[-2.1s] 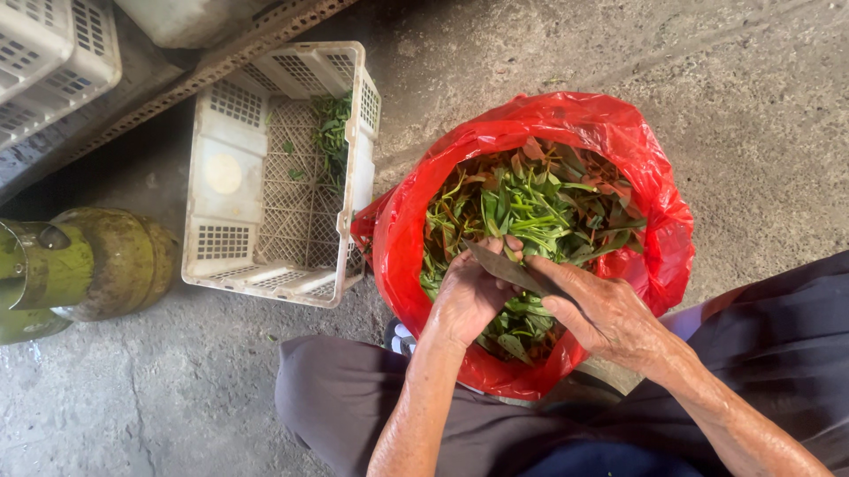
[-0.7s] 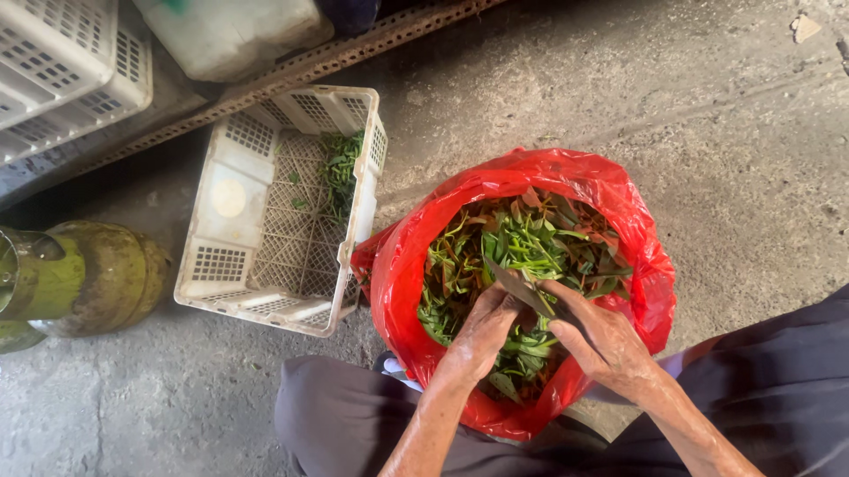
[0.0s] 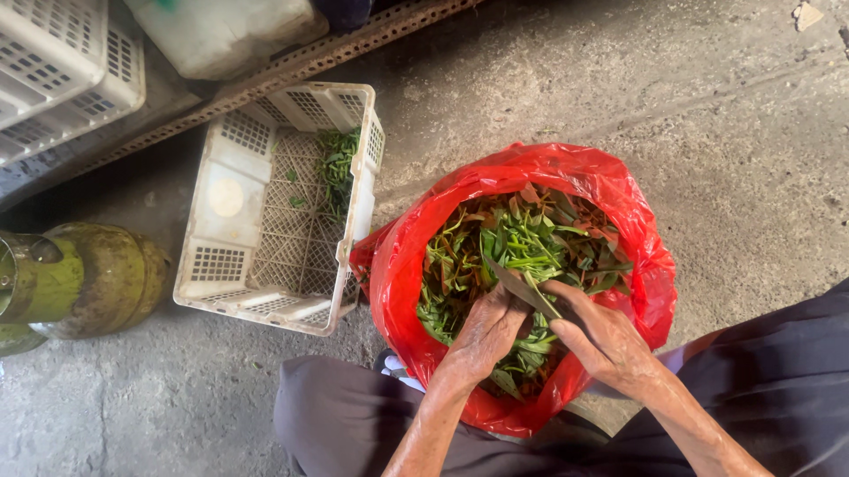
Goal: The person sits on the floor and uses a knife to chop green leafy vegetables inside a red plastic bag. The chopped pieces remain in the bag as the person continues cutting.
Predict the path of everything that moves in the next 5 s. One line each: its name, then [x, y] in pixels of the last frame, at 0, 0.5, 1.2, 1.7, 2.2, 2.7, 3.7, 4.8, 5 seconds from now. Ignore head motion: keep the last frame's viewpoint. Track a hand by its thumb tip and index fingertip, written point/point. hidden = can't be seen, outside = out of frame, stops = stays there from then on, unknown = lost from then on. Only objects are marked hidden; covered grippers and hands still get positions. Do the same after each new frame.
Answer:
knife with dark blade and wooden handle: [529, 293] [536, 287] [586, 255] [583, 260] [577, 265] [573, 263] [562, 295] [571, 275] [562, 281]
left hand: [530, 291]/[537, 295] [538, 315]/[550, 310] [495, 284]/[493, 284] [499, 255]/[506, 238] [513, 274]/[504, 266] [496, 280]/[502, 272] [465, 270]/[461, 267] [508, 323]/[510, 309] [543, 344]/[543, 338]
right hand: [558, 325]/[551, 283] [544, 303]/[535, 274] [601, 281]/[597, 249] [608, 289]/[605, 260] [601, 294]/[597, 263] [601, 292]/[596, 264] [590, 320]/[585, 294] [600, 301]/[598, 274] [591, 308]/[585, 279]

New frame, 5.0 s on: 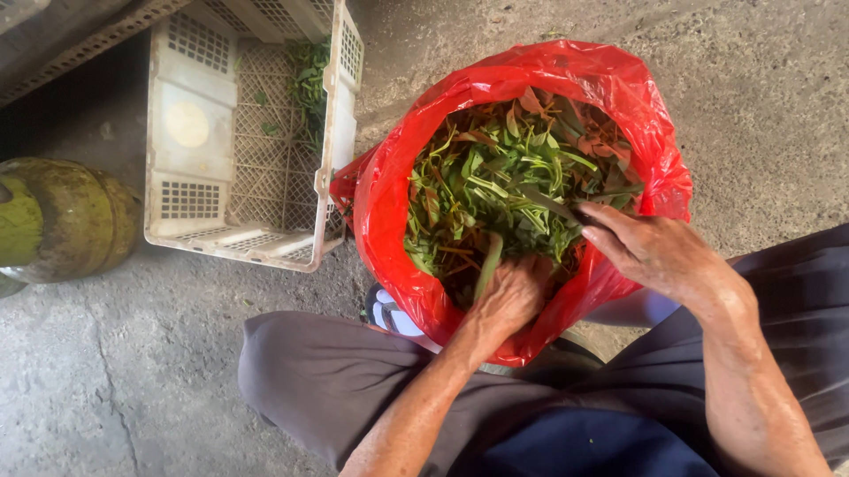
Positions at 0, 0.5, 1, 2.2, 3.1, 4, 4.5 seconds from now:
knife with dark blade and wooden handle: [561, 209] [558, 211] [555, 204] [572, 214] [554, 285] [596, 196] [595, 191]
left hand: [539, 277]/[540, 271] [436, 238]/[436, 239] [455, 253]/[450, 248] [447, 236]/[439, 230] [451, 219]/[447, 218] [519, 227]/[518, 225] [514, 237]/[510, 238]
right hand: [593, 238]/[588, 206] [585, 237]/[582, 206] [577, 228]/[575, 201] [594, 240]/[592, 216] [562, 308]/[550, 280] [626, 228]/[627, 195] [629, 233]/[621, 200]

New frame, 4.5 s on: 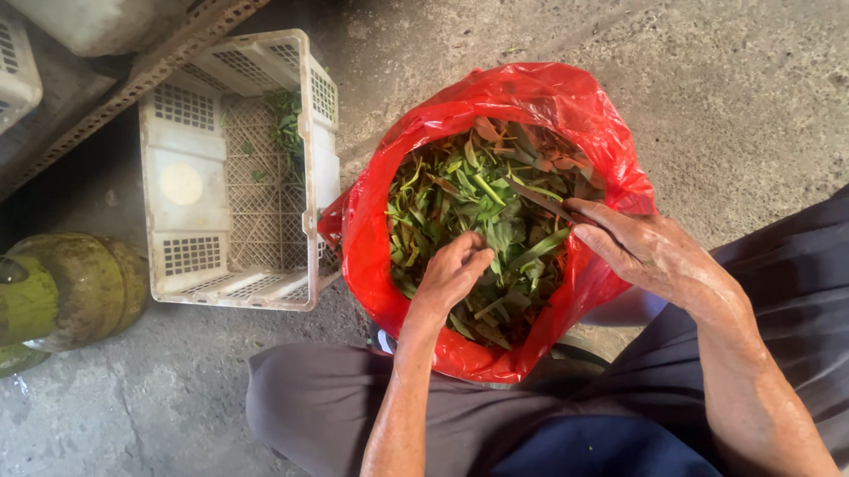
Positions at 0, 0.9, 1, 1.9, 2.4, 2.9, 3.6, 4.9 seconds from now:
knife with dark blade and wooden handle: [550, 204] [513, 290] [524, 287] [540, 212] [537, 210] [543, 201] [536, 206] [470, 241]
bunch of green leafy vegetables: [486, 225] [475, 230] [472, 229] [482, 228] [482, 238] [483, 231] [479, 235] [470, 237]
left hand: [489, 252]/[488, 254] [399, 230]/[388, 225] [395, 230]/[386, 224] [443, 242]/[439, 236] [464, 258]/[468, 248] [488, 227]/[479, 221] [480, 252]/[491, 253] [437, 233]/[469, 235]
right hand: [588, 241]/[576, 209] [543, 305]/[526, 271] [557, 305]/[537, 266] [577, 240]/[575, 212] [566, 235]/[545, 211] [567, 224]/[569, 198] [567, 233]/[546, 209] [498, 271]/[490, 229]

